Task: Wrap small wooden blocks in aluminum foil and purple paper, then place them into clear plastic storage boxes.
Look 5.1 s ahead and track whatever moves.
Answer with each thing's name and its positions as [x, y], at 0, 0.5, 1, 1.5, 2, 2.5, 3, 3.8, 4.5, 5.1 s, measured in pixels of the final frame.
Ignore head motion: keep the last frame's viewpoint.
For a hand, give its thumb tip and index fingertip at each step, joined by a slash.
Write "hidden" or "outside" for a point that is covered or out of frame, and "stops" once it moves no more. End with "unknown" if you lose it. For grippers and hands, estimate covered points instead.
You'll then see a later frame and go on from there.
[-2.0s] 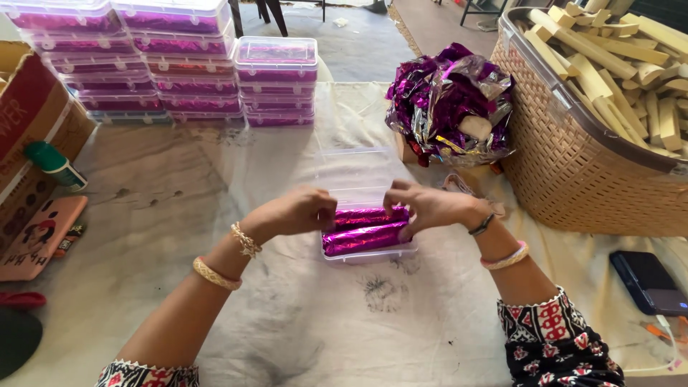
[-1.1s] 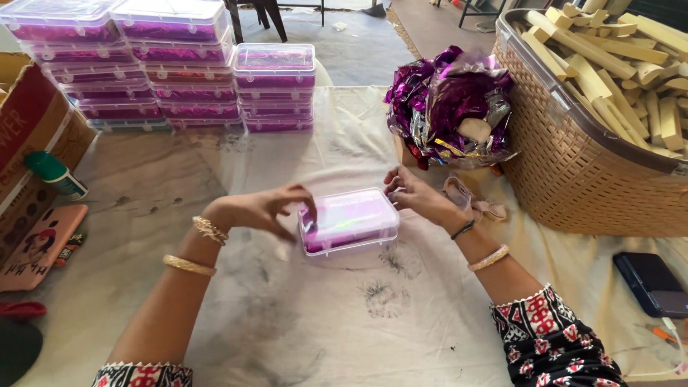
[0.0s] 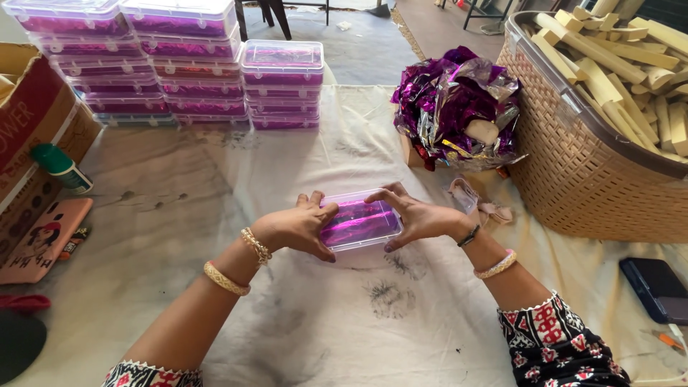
clear plastic box with purple wrapped blocks: [359, 220] [358, 220] [357, 220] [363, 200] [350, 153] [289, 40] [284, 42] stops
left hand: [330, 265]/[330, 219] [330, 263]/[333, 216] [328, 262]/[331, 215] [334, 241]/[353, 191] [333, 179]/[347, 160] [280, 62]/[286, 47] [288, 72]/[297, 58] [357, 201]/[357, 191] stops
right hand: [386, 254]/[364, 203] [385, 251]/[364, 204] [385, 251]/[364, 203] [389, 189]/[384, 176] [408, 173]/[383, 172] [392, 179]/[375, 181] [381, 188]/[368, 186] [434, 159]/[437, 145] [589, 111]/[585, 101] [664, 48]/[679, 60]

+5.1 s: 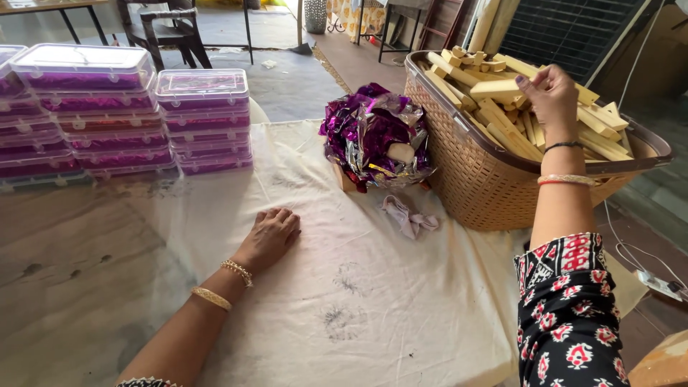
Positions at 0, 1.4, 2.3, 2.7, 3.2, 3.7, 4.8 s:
slotted wooden block: [499, 89] [304, 231] stops
slotted wooden block: hidden hidden [509, 101] [420, 104] [351, 218] stops
right hand: [517, 75]/[529, 83] [510, 112]/[520, 104] [517, 115]/[522, 117] [444, 118]/[437, 116] [357, 219]/[367, 211] [491, 119]/[502, 112] [505, 76]/[499, 78]

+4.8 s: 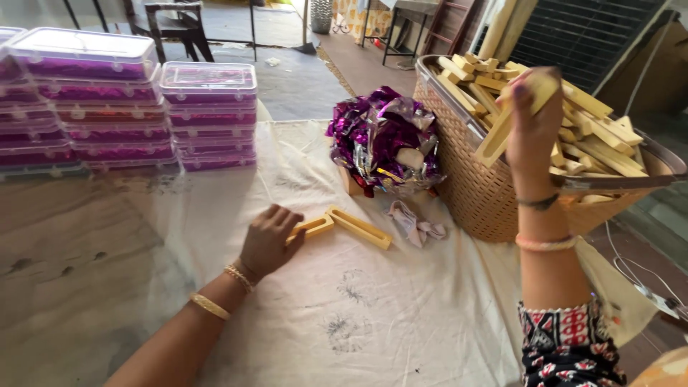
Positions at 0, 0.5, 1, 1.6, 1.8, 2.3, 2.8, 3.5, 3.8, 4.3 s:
slotted wooden block: [303, 230] [288, 235] stops
slotted wooden block: [505, 127] [336, 231] [328, 232] [338, 236] [422, 173] [539, 149] [524, 166] [524, 166] hidden hidden
slotted wooden block: [522, 112] [352, 224] [383, 208] [352, 234] [437, 170] [552, 150] hidden hidden hidden hidden
left hand: [304, 228]/[298, 220] [333, 238]/[341, 222] [324, 237]/[327, 242] [335, 247]/[338, 229] [336, 251]/[343, 245] [332, 256]/[337, 258] [325, 262]/[329, 261] stops
right hand: [526, 88]/[518, 89] [366, 177]/[351, 182] [373, 174]/[372, 177] [348, 196]/[344, 195] [434, 139]/[437, 131] [514, 130]/[518, 122] [550, 117]/[547, 112] [541, 117]/[539, 106] [537, 108]/[533, 91] [526, 134]/[511, 115]

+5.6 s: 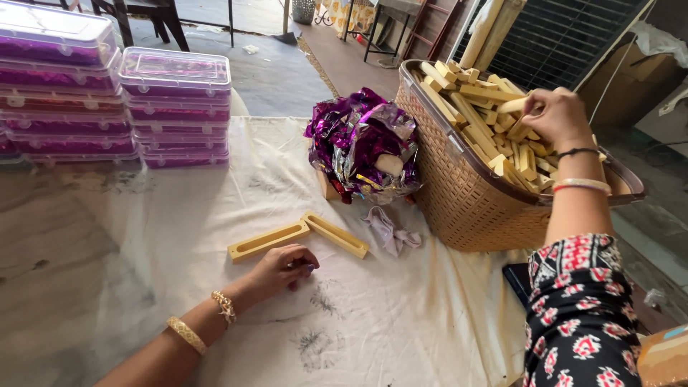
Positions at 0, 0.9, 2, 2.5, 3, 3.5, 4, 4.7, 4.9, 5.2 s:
slotted wooden block: [269, 241] [269, 241] [269, 241] [269, 241] [269, 241] [269, 241] [269, 241] [279, 233] [303, 237] [311, 250]
slotted wooden block: [523, 126] [335, 228] [336, 275] [334, 272] [321, 271] [313, 272] [322, 264] [326, 269] stops
slotted wooden block: [518, 104] [341, 178] [340, 216] stops
small pale pink cloth: [390, 232] hidden [378, 213] [379, 221] [326, 253] [310, 256] [361, 227] [363, 229] [379, 209] [300, 267]
left hand: [312, 270]/[314, 269] [305, 258]/[314, 252] [311, 276]/[320, 265] [311, 285]/[312, 258] [312, 283]/[305, 247] [311, 286]/[317, 252] [300, 280]/[300, 254] [275, 248]/[264, 234] [293, 249]/[287, 230] [310, 265]/[304, 232]
right hand: [525, 116]/[528, 112] [365, 207]/[368, 200] [374, 214]/[383, 214] [380, 218]/[378, 212] [338, 278]/[337, 270] [311, 280]/[307, 247] [378, 221]/[372, 222] [363, 241]/[373, 226] [380, 224]/[375, 218] [320, 264]/[305, 252]

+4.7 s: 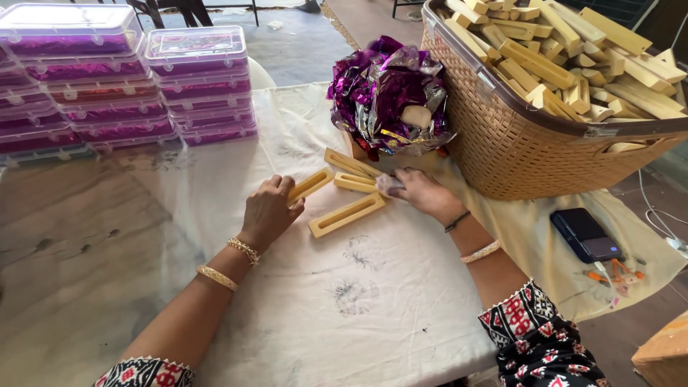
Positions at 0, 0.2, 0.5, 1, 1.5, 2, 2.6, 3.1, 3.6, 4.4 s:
slotted wooden block: [304, 189] [326, 190] [334, 201] [347, 201] [331, 192] [307, 184] [299, 191] [288, 202] stops
slotted wooden block: [363, 185] [363, 185] [363, 185] [363, 185] [363, 185] [363, 185] [365, 198] [385, 195] [365, 200] [371, 198]
small pale pink cloth: [389, 185] [403, 163] [328, 220] [370, 185] [381, 164] [385, 177] [388, 197] [344, 209] [387, 203] [419, 164]
left hand: [302, 203]/[291, 191] [318, 202]/[310, 184] [335, 215]/[325, 184] [336, 221]/[338, 199] [327, 212]/[320, 198] [297, 200]/[291, 190] [311, 206]/[306, 199] [335, 221]/[335, 209] stops
right hand: [387, 193]/[397, 179] [403, 175]/[398, 169] [343, 213]/[327, 201] [368, 191]/[360, 180] [381, 176]/[383, 168] [388, 180]/[385, 163] [389, 194]/[380, 189] [357, 208]/[343, 190] [389, 202]/[382, 195] [413, 167]/[406, 157]

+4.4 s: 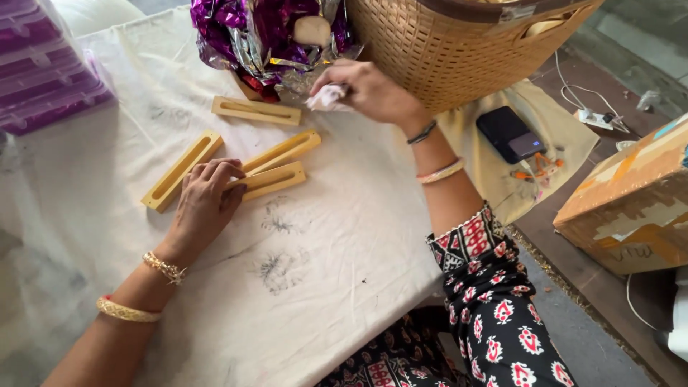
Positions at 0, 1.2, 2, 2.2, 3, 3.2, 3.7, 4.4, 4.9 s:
slotted wooden block: [277, 155] [266, 159] [286, 158] [286, 158] [262, 168] [274, 167] [249, 198] stops
slotted wooden block: [256, 111] [256, 111] [266, 134] [270, 137] [278, 139] [305, 131] [257, 168] [261, 164] [267, 163]
small pale pink cloth: [328, 99] [289, 128] [323, 134] [327, 130] [286, 148] [320, 136] [275, 172] [289, 151] [321, 164]
left hand: [244, 189]/[241, 176] [250, 186]/[247, 172] [228, 174]/[217, 153] [234, 179]/[214, 144] [246, 185]/[243, 171] [246, 183]/[243, 172] [247, 184]/[241, 167] [238, 180]/[232, 172] [244, 190]/[235, 174]
right hand: [322, 103]/[311, 93] [295, 118]/[279, 112] [309, 130]/[304, 135] [312, 131]/[308, 136] [291, 156]/[270, 138] [319, 140]/[303, 129] [280, 178]/[251, 166] [284, 159]/[268, 145] [325, 164]/[302, 155]

